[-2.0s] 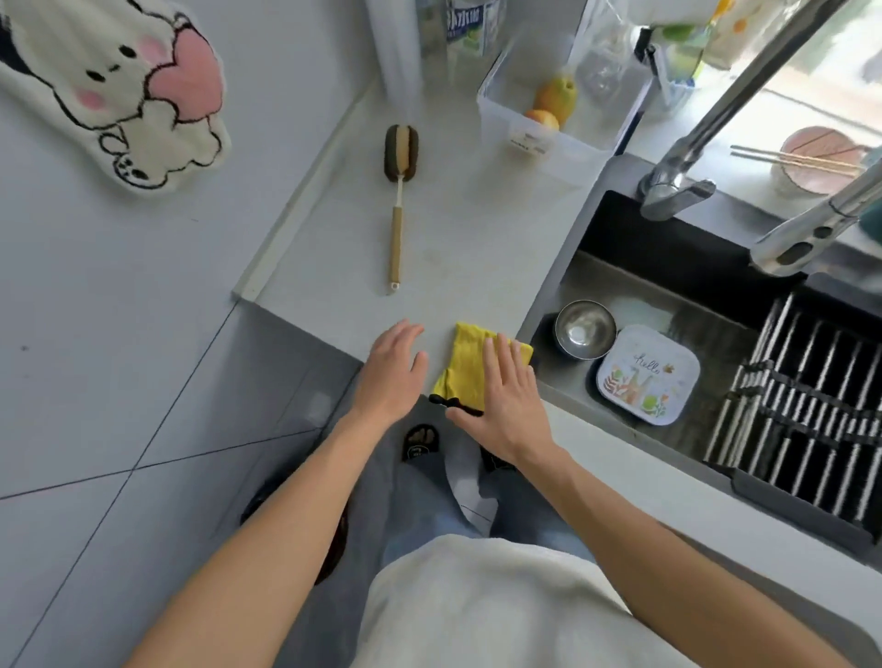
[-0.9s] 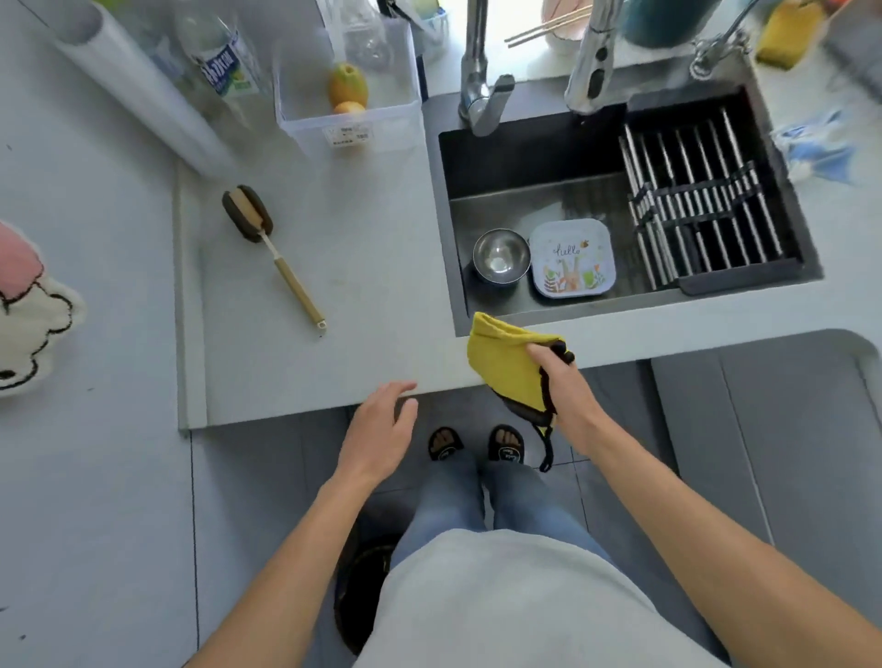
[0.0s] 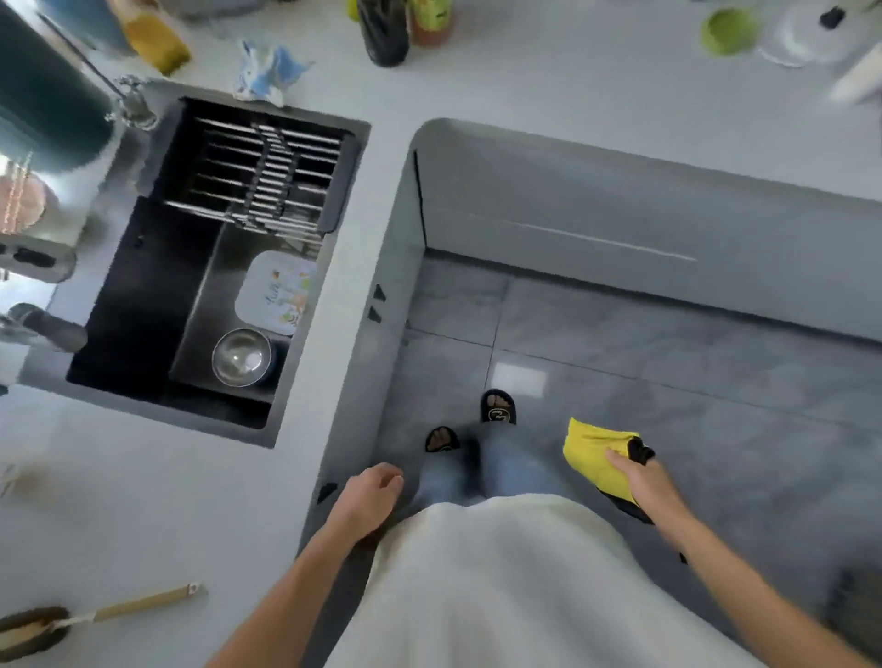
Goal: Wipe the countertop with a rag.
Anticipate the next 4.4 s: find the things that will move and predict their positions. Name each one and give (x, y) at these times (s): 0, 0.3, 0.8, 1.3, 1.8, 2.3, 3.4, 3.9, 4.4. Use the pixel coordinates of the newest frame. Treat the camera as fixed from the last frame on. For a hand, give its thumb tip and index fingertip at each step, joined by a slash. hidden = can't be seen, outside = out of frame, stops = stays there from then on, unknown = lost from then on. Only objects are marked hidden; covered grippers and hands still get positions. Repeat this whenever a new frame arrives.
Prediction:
yellow rag with black trim: (608, 466) (666, 574) (772, 594) outside outside outside outside outside outside
left hand: (396, 479)/(405, 482) (504, 418)/(506, 435) (618, 400)/(631, 413) (738, 344)/(729, 357) outside outside outside outside outside
right hand: (607, 456)/(609, 449) (677, 575)/(669, 575) (794, 598)/(776, 602) outside outside outside outside outside outside

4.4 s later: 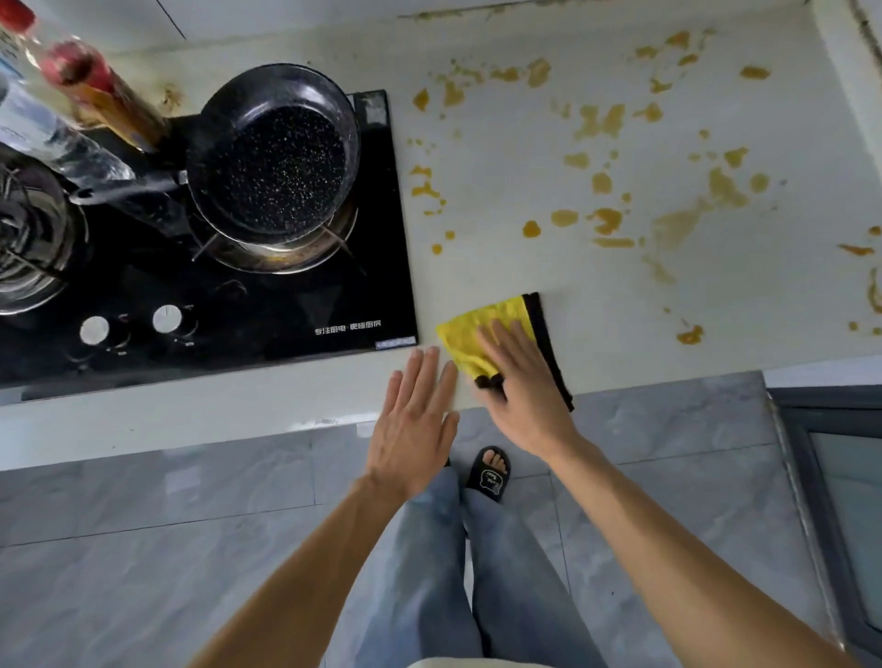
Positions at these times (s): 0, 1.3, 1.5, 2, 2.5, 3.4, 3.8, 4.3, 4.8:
yellow rag with black trim: (499, 346) (477, 303) (454, 236) (557, 269) (585, 266) (598, 277) (683, 274) (702, 272) (621, 263)
left hand: (450, 411)/(445, 363) (451, 402)/(444, 363) (451, 405)/(443, 361) (457, 401)/(444, 361) (486, 377)/(476, 326) (501, 321)/(481, 286) (503, 320)/(482, 286) (500, 324)/(482, 286) (502, 327)/(481, 287)
right hand: (473, 385)/(484, 328) (449, 327)/(453, 281) (423, 257)/(426, 216) (524, 282)/(537, 242) (554, 285)/(559, 243) (562, 291)/(575, 250) (643, 285)/(658, 246) (664, 288)/(674, 246) (593, 287)/(595, 243)

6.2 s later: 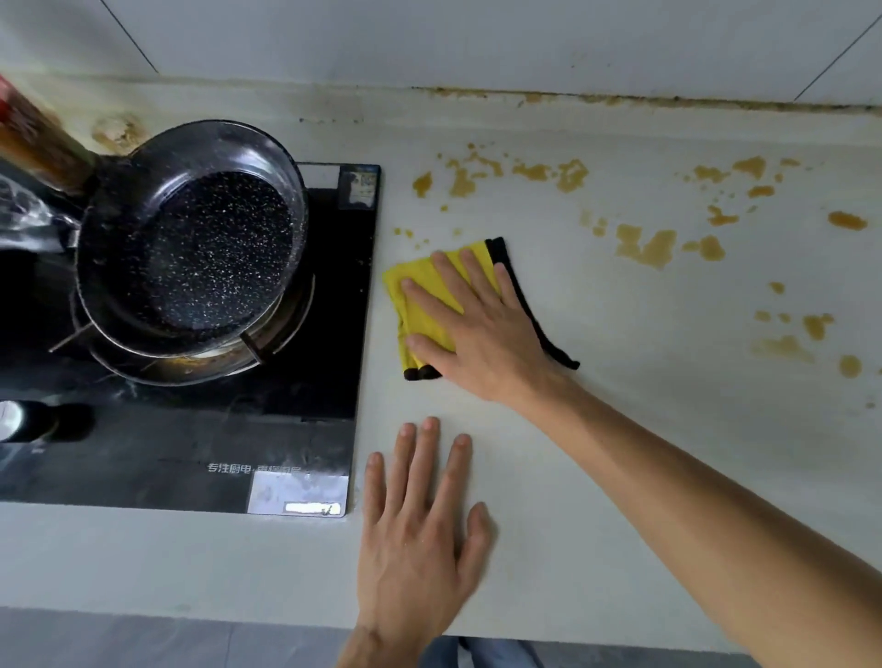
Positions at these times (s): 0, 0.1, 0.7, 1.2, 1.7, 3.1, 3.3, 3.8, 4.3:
yellow rag with black trim: (452, 307) (468, 271) (486, 254) (441, 227) (517, 282) (592, 226) (595, 259) (639, 324) (653, 331)
left hand: (471, 505)/(454, 437) (471, 506)/(455, 437) (470, 505)/(454, 437) (470, 513)/(455, 437) (476, 483)/(462, 418) (471, 357)/(452, 307) stops
right hand: (417, 339)/(416, 280) (427, 296)/(430, 242) (442, 272)/(450, 223) (400, 244)/(405, 195) (473, 300)/(483, 246) (548, 233)/(566, 189) (554, 270)/(565, 222) (597, 335)/(608, 284) (609, 342)/(620, 290)

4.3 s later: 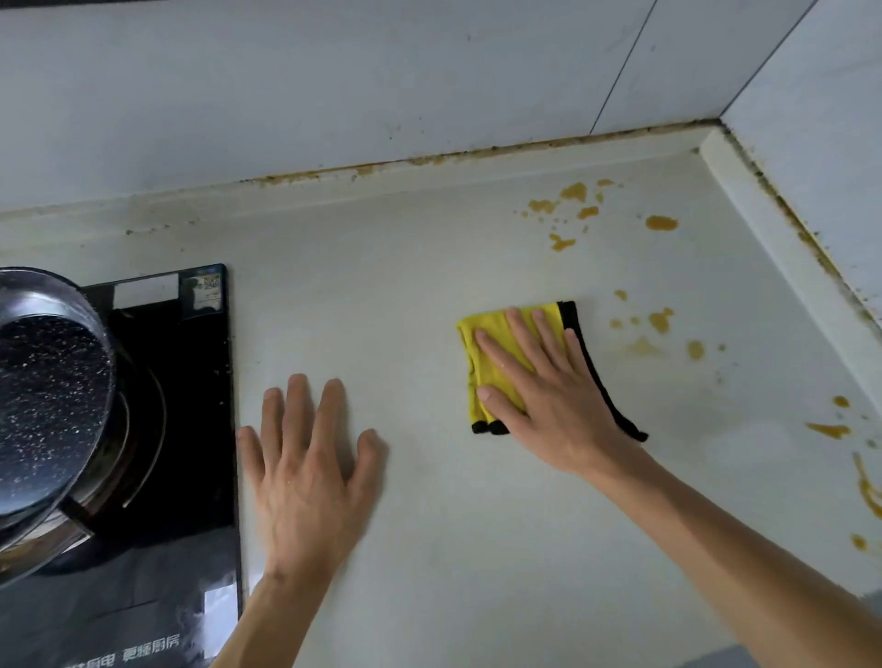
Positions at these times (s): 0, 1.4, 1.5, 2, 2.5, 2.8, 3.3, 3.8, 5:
yellow rag with black trim: (524, 366) (565, 353) (588, 325) (557, 405) (603, 352) (672, 426) (672, 384) (613, 341) (585, 270)
left hand: (362, 441)/(330, 395) (363, 443)/(334, 400) (364, 443)/(335, 400) (366, 442)/(335, 395) (365, 444)/(339, 411) (386, 439)/(361, 401) (547, 414)/(516, 366) stops
right hand: (487, 388)/(487, 333) (568, 318)/(576, 307) (587, 317)/(590, 305) (523, 413)/(527, 362) (558, 356)/(580, 314) (627, 436)/(635, 381) (633, 400)/(630, 347) (581, 360)/(572, 309) (548, 281)/(553, 241)

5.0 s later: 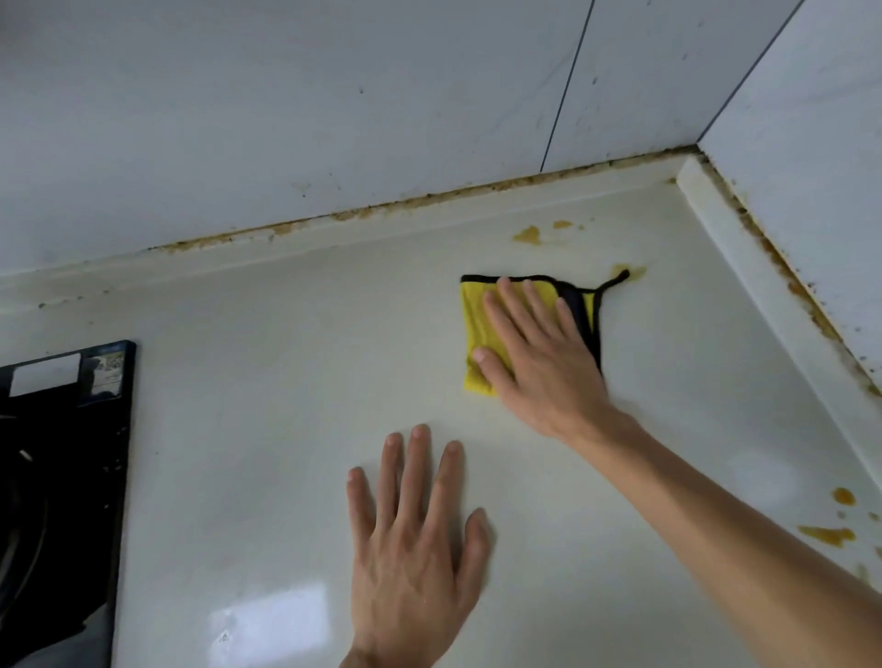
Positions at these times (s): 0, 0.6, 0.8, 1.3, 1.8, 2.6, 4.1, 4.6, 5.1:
yellow rag with black trim: (528, 335) (586, 332) (575, 291) (630, 365) (658, 447) (653, 508) (666, 521) (664, 529) (760, 485)
left hand: (472, 516)/(445, 450) (473, 515)/(446, 449) (472, 515)/(445, 448) (469, 514)/(442, 450) (471, 513)/(442, 454) (470, 511)/(442, 450) (472, 514)/(445, 455) (469, 512)/(447, 457) (630, 616)/(620, 539)
right hand: (483, 351)/(496, 298) (537, 342)/(558, 293) (531, 299)/(545, 250) (585, 377)/(596, 319) (604, 453)/(637, 397) (632, 436)/(639, 427) (676, 462)/(680, 457) (641, 535)/(643, 467) (724, 487)/(755, 427)

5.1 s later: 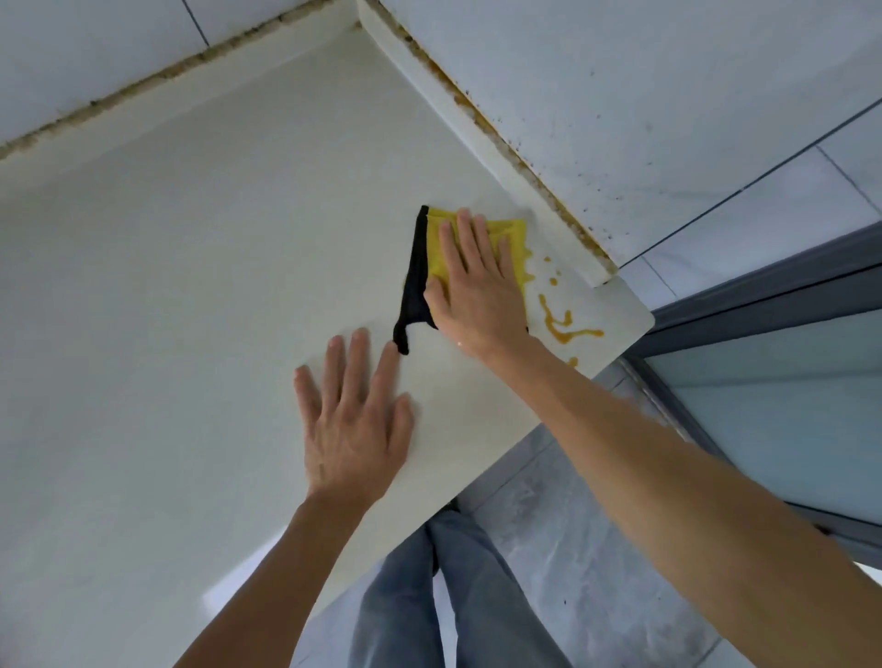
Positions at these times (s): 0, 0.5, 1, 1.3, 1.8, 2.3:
yellow rag with black trim: (466, 269) (498, 270) (548, 327) (521, 375) (529, 317) (532, 333)
left hand: (395, 396)/(381, 349) (396, 395)/(381, 348) (397, 399)/(382, 350) (398, 400)/(382, 350) (394, 396)/(381, 350) (441, 419)/(400, 374)
right hand: (439, 279)/(454, 227) (470, 280)/(484, 227) (518, 331)/(537, 280) (492, 386)/(508, 330) (497, 328)/(513, 274) (515, 360)/(497, 303)

